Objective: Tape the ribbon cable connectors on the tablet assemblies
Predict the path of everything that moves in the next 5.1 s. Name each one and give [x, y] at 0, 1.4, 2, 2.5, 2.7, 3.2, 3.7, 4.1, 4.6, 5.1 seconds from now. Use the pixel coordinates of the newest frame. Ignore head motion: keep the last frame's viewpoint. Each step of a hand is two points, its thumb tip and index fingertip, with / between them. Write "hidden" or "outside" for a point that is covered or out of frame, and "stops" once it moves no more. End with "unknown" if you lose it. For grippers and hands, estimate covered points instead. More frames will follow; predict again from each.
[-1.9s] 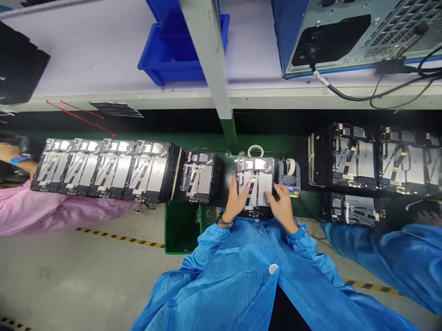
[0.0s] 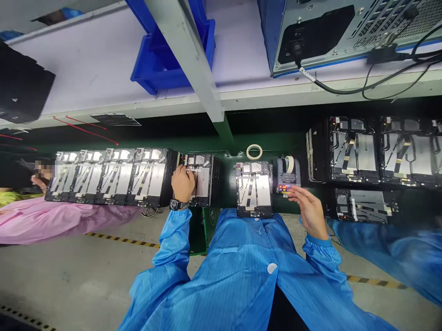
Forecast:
small strip of pale tape: hidden [289, 197] [293, 160] [269, 148] [269, 149] hidden hidden hidden [278, 141] hidden
left hand: [191, 170]/[188, 166] [256, 171]/[249, 158] [264, 170]/[260, 160] stops
right hand: [296, 193]/[291, 187] [284, 194]/[289, 197] [280, 177]/[293, 165] [268, 170]/[270, 148] [267, 169]/[270, 150] [267, 168]/[266, 149] [267, 169]/[270, 150] [267, 169]/[268, 149] [271, 164]/[276, 144] [267, 171]/[259, 150]

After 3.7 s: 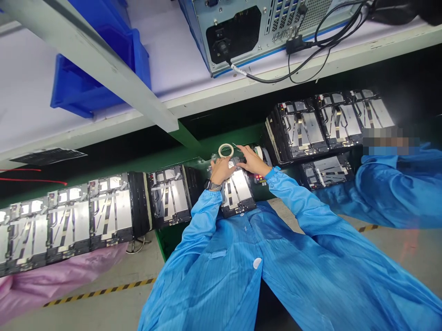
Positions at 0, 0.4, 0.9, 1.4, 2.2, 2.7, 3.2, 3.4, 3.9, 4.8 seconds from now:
small strip of pale tape: hidden hidden [240, 136] hidden hidden hidden [234, 142] [236, 143] stops
right hand: [238, 164]/[236, 146] [238, 164]/[233, 146] [241, 158]/[239, 139] [239, 167]/[226, 149] [238, 167]/[227, 149] [238, 167]/[224, 149] [237, 165]/[236, 144] [237, 165]/[239, 145] [239, 165]/[236, 149] [240, 165]/[239, 148]

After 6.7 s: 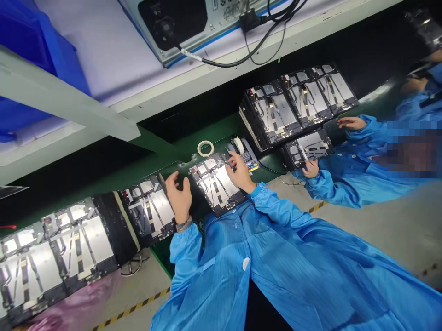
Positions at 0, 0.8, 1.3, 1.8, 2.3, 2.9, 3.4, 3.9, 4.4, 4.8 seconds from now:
small strip of pale tape: [227, 150] [199, 161] [183, 167] [190, 173] [199, 180] [199, 179] [198, 179] hidden hidden hidden
left hand: [186, 179]/[178, 171] [197, 180]/[190, 175] [198, 177]/[194, 174] [198, 175]/[193, 174] [198, 176]/[190, 172] [198, 178]/[195, 172] stops
right hand: [228, 166]/[230, 151] [202, 175]/[189, 168] [198, 171]/[185, 169] [201, 171]/[188, 168] [206, 180]/[200, 176] [205, 175]/[198, 177] [205, 173]/[199, 176] [209, 176]/[199, 174] [210, 177]/[201, 177] [215, 165]/[208, 165]

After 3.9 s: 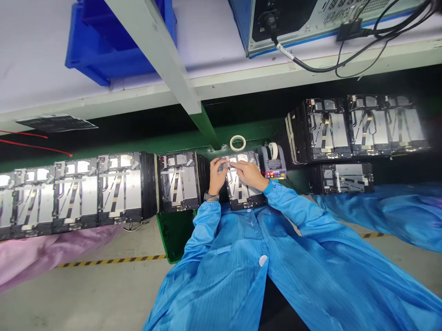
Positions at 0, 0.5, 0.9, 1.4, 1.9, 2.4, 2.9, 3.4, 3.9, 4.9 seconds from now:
silver and black tablet assembly: [244, 180] [244, 180] [244, 180] [244, 178] [178, 181] stops
small strip of pale tape: hidden hidden hidden hidden hidden [276, 181] [274, 182] [277, 185] [273, 146] hidden
left hand: [227, 167]/[228, 163] [227, 167]/[228, 163] [228, 166]/[228, 162] [244, 190]/[227, 177] [174, 186]/[158, 179] [229, 175]/[225, 165] [238, 170]/[232, 160] [253, 164]/[247, 154] [256, 163]/[250, 153] [252, 162]/[248, 155]
right hand: [239, 170]/[230, 165] [239, 171]/[230, 169] [249, 162]/[241, 159] [257, 188]/[259, 178] [196, 201]/[194, 182] [270, 185]/[269, 188] [275, 181]/[277, 185] [272, 184]/[278, 186] [266, 162]/[274, 148] [259, 161]/[250, 148]

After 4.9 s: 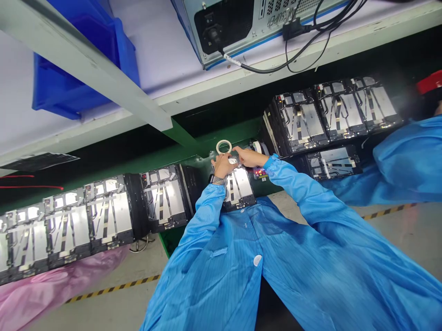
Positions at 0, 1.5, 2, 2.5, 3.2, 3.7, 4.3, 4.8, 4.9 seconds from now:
small strip of pale tape: hidden [249, 142] [208, 161] [209, 160] [217, 175] stops
left hand: [237, 164]/[232, 158] [234, 160]/[229, 151] [213, 175]/[210, 170] [218, 172]/[214, 170] [217, 173]/[212, 165] [217, 171]/[219, 167] stops
right hand: [243, 162]/[233, 151] [243, 160]/[249, 144] [221, 171]/[212, 161] [222, 167]/[210, 160] [223, 178]/[219, 172] [228, 176]/[223, 172] [226, 175]/[220, 173] [226, 172]/[221, 171] [226, 171]/[221, 171]

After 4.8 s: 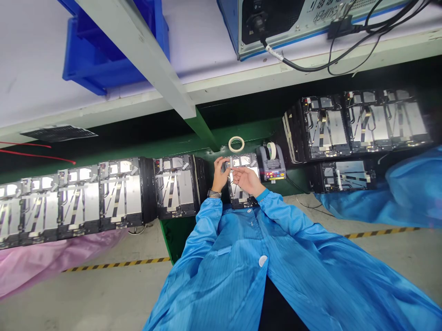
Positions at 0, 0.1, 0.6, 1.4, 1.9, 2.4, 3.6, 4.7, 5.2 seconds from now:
silver and black tablet assembly: [243, 181] [243, 181] [243, 181] [243, 181] [243, 181] [245, 179] [168, 188] [170, 182] [170, 182]
left hand: [230, 168]/[230, 161] [230, 168]/[230, 162] [230, 168]/[232, 164] [231, 166]/[232, 164] [230, 163]/[229, 160] [240, 185]/[228, 176] [174, 211]/[147, 222] [249, 166]/[244, 157] [255, 161]/[246, 151]
right hand: [239, 169]/[234, 168] [239, 168]/[234, 168] [240, 168]/[236, 167] [242, 171]/[233, 167] [254, 170]/[250, 164] [257, 185]/[258, 177] [269, 181]/[269, 182] [271, 182]/[276, 183] [272, 182]/[277, 184]

